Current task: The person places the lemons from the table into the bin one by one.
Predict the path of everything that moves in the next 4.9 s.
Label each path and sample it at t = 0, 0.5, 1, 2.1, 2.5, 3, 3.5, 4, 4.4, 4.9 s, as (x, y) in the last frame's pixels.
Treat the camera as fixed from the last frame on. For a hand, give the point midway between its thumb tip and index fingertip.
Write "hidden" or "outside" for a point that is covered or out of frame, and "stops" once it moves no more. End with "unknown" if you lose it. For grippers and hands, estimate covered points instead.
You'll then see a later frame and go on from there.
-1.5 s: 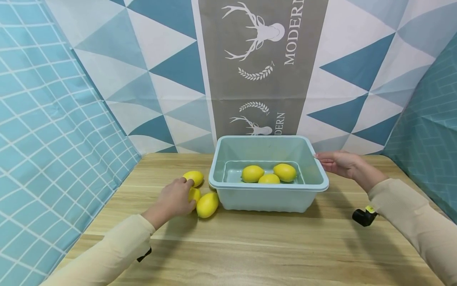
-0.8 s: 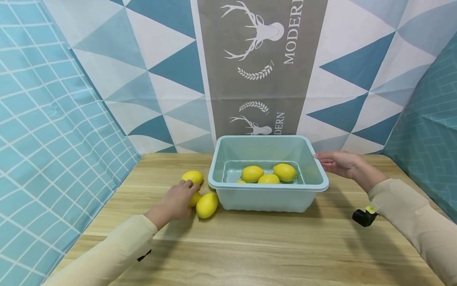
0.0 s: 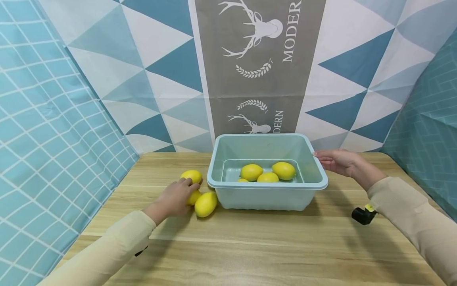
yellow lemon: (192, 198) (192, 198) (190, 201) (186, 189) (185, 180) (188, 172) (196, 158) (210, 149) (218, 148) (230, 145)
left hand: (190, 198) (190, 199) (187, 202) (183, 190) (183, 183) (187, 176) (194, 161) (210, 151) (218, 150) (230, 147)

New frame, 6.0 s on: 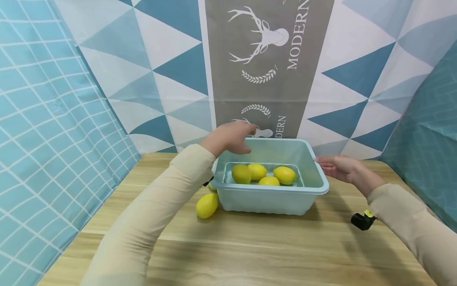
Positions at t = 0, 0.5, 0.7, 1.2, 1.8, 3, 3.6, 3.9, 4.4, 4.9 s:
yellow lemon: (207, 205) (207, 205) (207, 205) (207, 205) (207, 205) (212, 205) (209, 206) (206, 206) (203, 205) (199, 197)
left hand: (248, 141) (214, 147) (206, 153) (198, 173) (204, 192) (209, 204) (207, 205) (203, 207) (199, 207) (196, 199)

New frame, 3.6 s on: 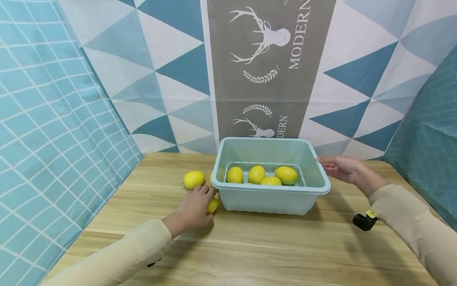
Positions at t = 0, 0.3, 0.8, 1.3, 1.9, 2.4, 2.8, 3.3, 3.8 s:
yellow lemon: (211, 205) (208, 206) (204, 205) (201, 196) (199, 182) (200, 177) (204, 172) (208, 167) (214, 162)
left hand: (208, 205) (205, 207) (201, 207) (198, 199) (196, 186) (197, 180) (200, 175) (206, 171) (212, 167)

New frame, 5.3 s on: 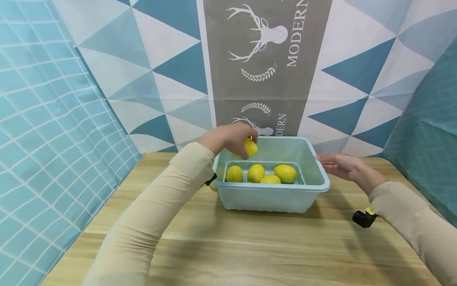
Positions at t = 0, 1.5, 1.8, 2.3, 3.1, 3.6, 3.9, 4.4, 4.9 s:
yellow lemon: (249, 148) (252, 179) stops
left hand: (247, 151) (201, 127) (196, 139) (190, 156) (193, 170) (194, 172) (194, 174) (195, 177) (194, 179)

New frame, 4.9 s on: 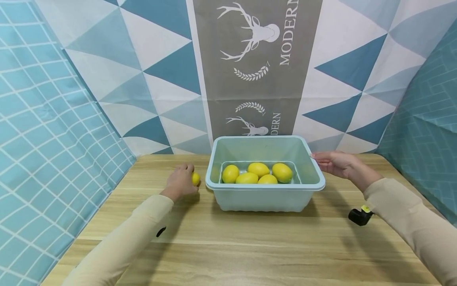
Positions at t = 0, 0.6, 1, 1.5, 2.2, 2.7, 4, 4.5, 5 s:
yellow lemon: (193, 180) (190, 182) (188, 185) (187, 183) (190, 187) (190, 186) (187, 181) (185, 172) (195, 160)
left hand: (189, 181) (185, 183) (184, 186) (184, 185) (184, 190) (185, 190) (181, 187) (181, 177) (191, 164)

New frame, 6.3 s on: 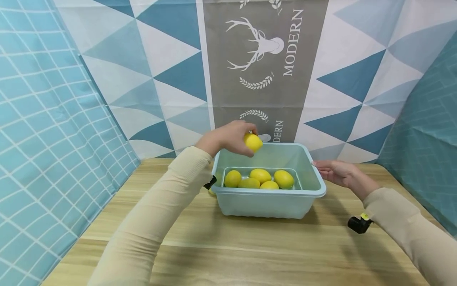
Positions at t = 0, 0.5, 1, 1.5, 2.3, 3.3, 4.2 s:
yellow lemon: (252, 143) (270, 156) (273, 185) stops
left hand: (250, 147) (269, 155) (250, 147) (222, 142) (207, 162) (210, 178) (203, 191)

